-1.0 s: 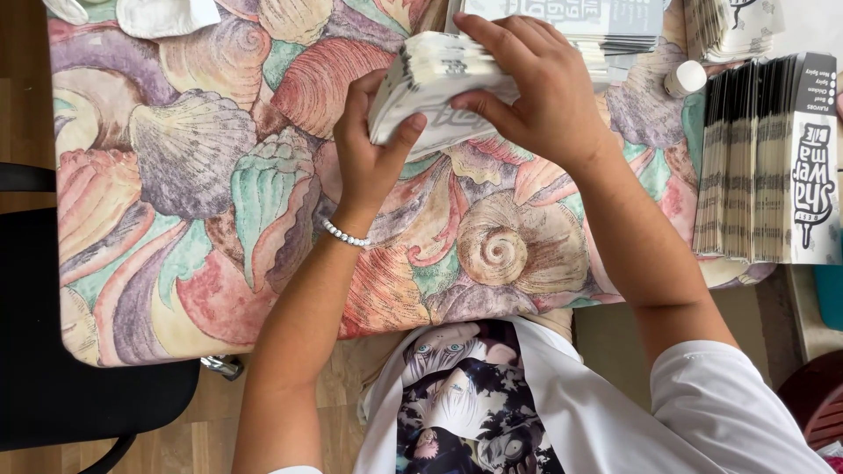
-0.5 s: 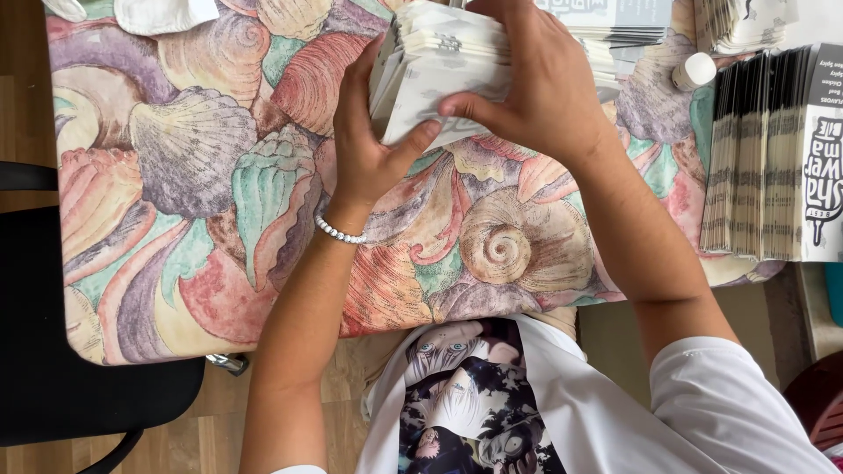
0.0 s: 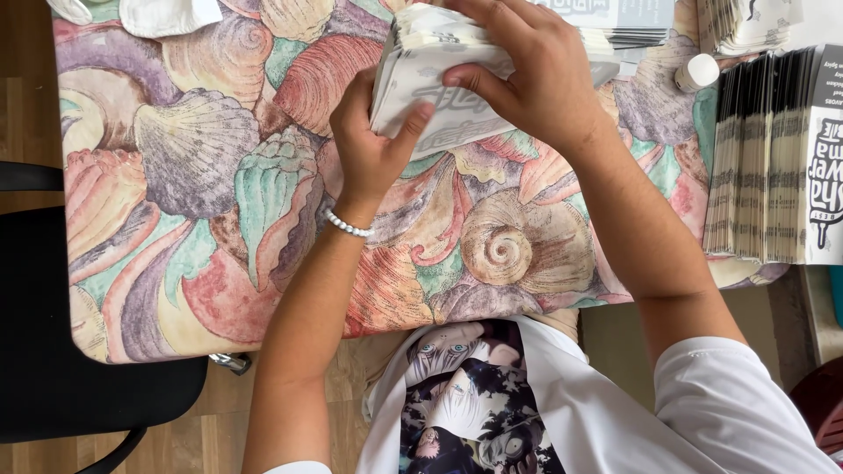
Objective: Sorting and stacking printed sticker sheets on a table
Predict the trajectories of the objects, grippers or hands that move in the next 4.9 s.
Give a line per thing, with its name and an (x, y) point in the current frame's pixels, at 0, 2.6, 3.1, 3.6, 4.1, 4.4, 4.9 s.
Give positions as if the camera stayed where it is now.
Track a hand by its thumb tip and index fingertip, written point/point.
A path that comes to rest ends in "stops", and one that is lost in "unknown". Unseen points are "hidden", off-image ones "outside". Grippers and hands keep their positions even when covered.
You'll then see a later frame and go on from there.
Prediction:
stack of printed sheets: (461, 76) (426, 38) (473, 76) (494, 82) (490, 81) (482, 80) (460, 71)
left hand: (432, 106)/(399, 72) (410, 99)/(405, 81) (425, 112)/(407, 87) (425, 133)/(403, 66) (412, 116)/(398, 98) (405, 114)/(394, 83) (402, 101)/(387, 69)
right hand: (439, 72)/(449, 3) outside/(554, 3) (497, 52)/outside (551, 104)/(573, 62) (555, 99)/(571, 77) (550, 112)/(580, 73) (543, 101)/(582, 65)

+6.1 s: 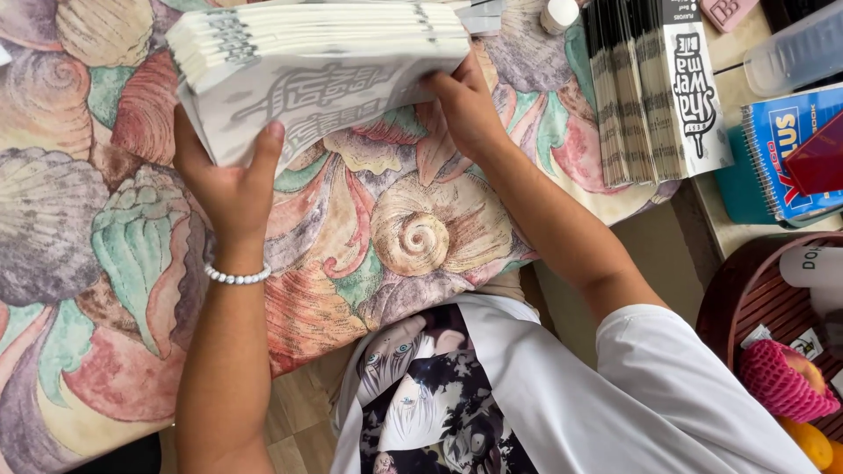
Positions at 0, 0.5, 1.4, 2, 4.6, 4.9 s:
stack of printed sheets: (319, 72) (275, 105) (162, 129) (154, 132) (133, 177) (164, 154)
left hand: (275, 119)/(221, 88) (192, 115)/(151, 89) (91, 145)/(80, 131) (123, 155)/outside unknown
right hand: (425, 88)/(429, 38) (382, 72)/(389, 18) (258, 100)/(263, 56) (262, 111)/(253, 48) (202, 41)/(218, 78) (225, 164)/(207, 170)

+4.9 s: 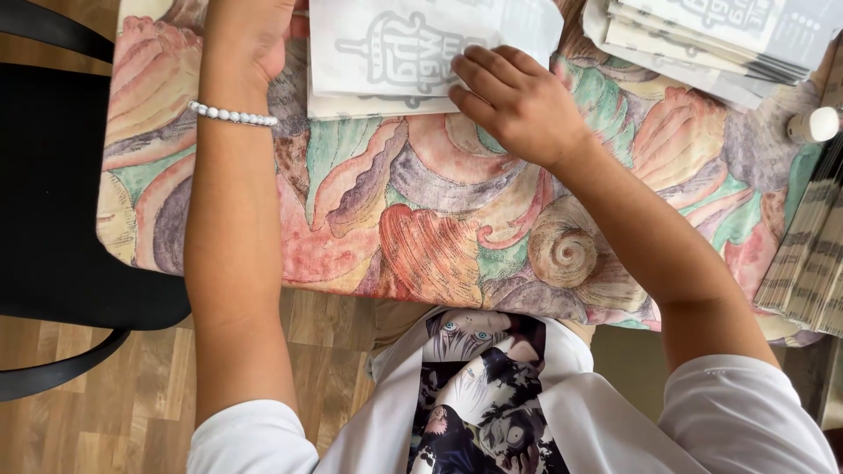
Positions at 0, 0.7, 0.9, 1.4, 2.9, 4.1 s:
stack of printed sheets: (421, 55) (434, 58) (436, 60) (442, 63) (423, 55) (431, 62)
left hand: outside (381, 34)/(386, 8) (411, 58)/(414, 12) (389, 66)/(404, 50) (373, 90)/(364, 88) (360, 112)/(356, 111)
right hand: (468, 93)/(455, 90) (449, 110)/(451, 98) (457, 104)/(442, 100) (450, 110)/(426, 98) (416, 92)/(420, 93) (487, 97)/(489, 89)

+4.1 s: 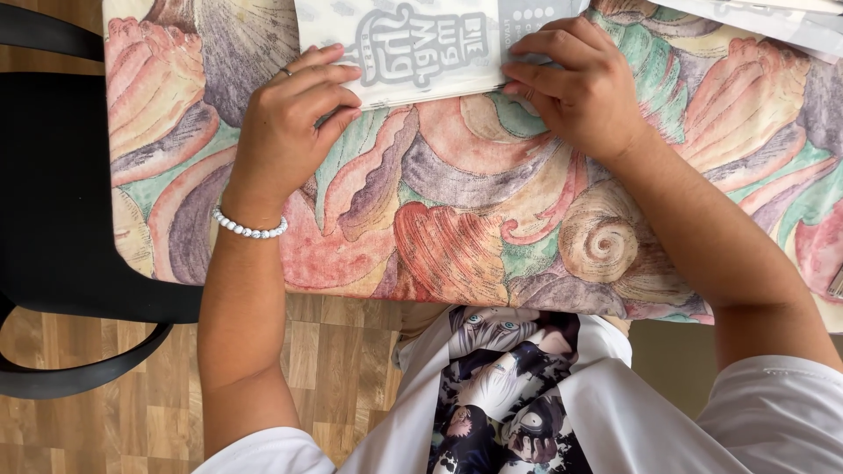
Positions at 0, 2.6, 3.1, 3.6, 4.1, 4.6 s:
stack of printed sheets: (435, 42) (421, 18) stops
stack of printed sheets: hidden hidden hidden outside (657, 266) (647, 263)
left hand: (360, 107)/(354, 107) (388, 43)/(423, 16) (381, 37)/(400, 31) (554, 63)/(664, 95) (565, 253)/(528, 212) (542, 250)/(533, 221)

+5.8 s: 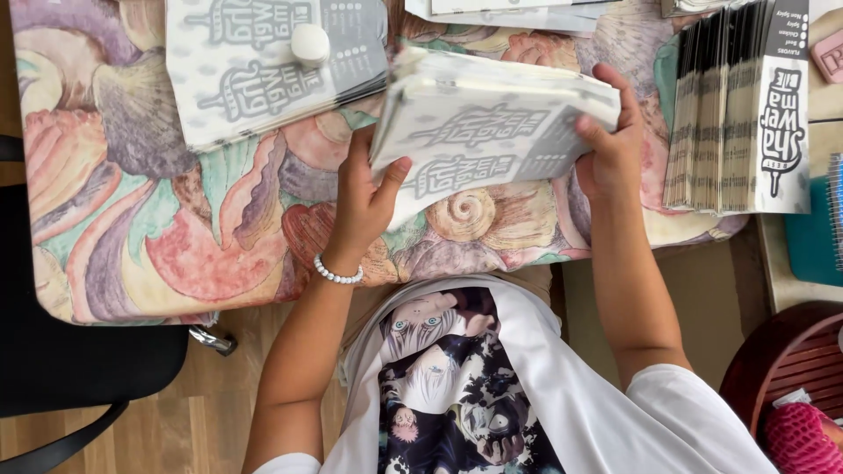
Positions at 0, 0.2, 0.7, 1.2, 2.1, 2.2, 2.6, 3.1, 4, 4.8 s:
stack of printed sheets: (494, 134) (491, 125) (487, 130) (477, 118) (458, 135) (460, 136) (471, 141) (481, 132) (485, 126) (486, 141)
single printed sheet: hidden hidden hidden hidden hidden hidden (547, 81) (645, 232) hidden hidden
left hand: (405, 161)/(391, 131) (416, 181)/(381, 121) (399, 173)/(369, 131) (402, 152)/(373, 124) (412, 181)/(383, 147) (410, 178)/(384, 149) (407, 173)/(387, 142) (392, 199)/(389, 144) (418, 189)/(379, 137) (413, 178)/(381, 136)
right hand: (581, 125)/(602, 69) (583, 151)/(605, 76) (572, 167)/(613, 91) (570, 173)/(599, 105) (503, 108)/(508, 113) (513, 100)/(519, 108) (604, 54)/(627, 64) (793, 117)/(779, 108) (557, 161)/(597, 105) (541, 172)/(585, 123)

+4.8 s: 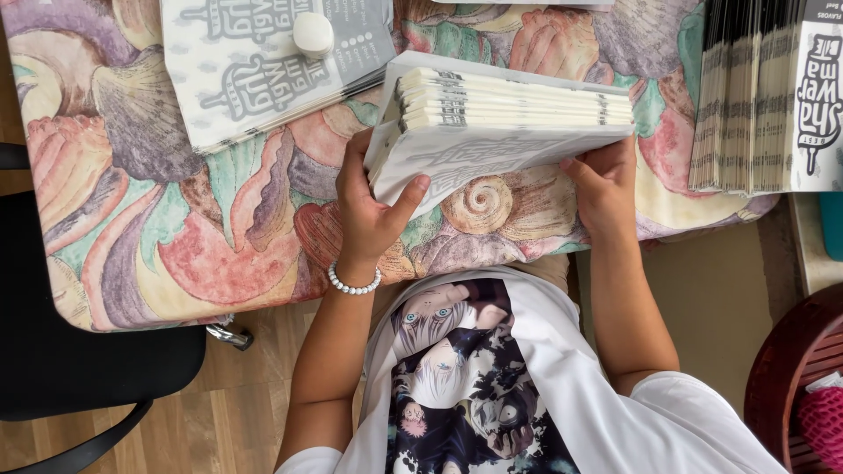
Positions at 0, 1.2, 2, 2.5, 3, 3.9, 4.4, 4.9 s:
stack of printed sheets: (498, 132) (474, 144) (487, 128) (493, 130) (480, 140) (486, 142) (490, 135) (481, 138)
single printed sheet: (454, 63) (362, 120) (435, 201) (472, 241) hidden hidden hidden hidden
left hand: (425, 176)/(389, 133) (422, 174)/(398, 147) (419, 169)/(398, 151) (380, 232)/(397, 161) (419, 187)/(392, 168) (413, 181)/(389, 169) (423, 181)/(395, 165) (426, 192)/(401, 168)
right hand: (555, 160)/(601, 107) (371, 74)/(369, 78) unknown

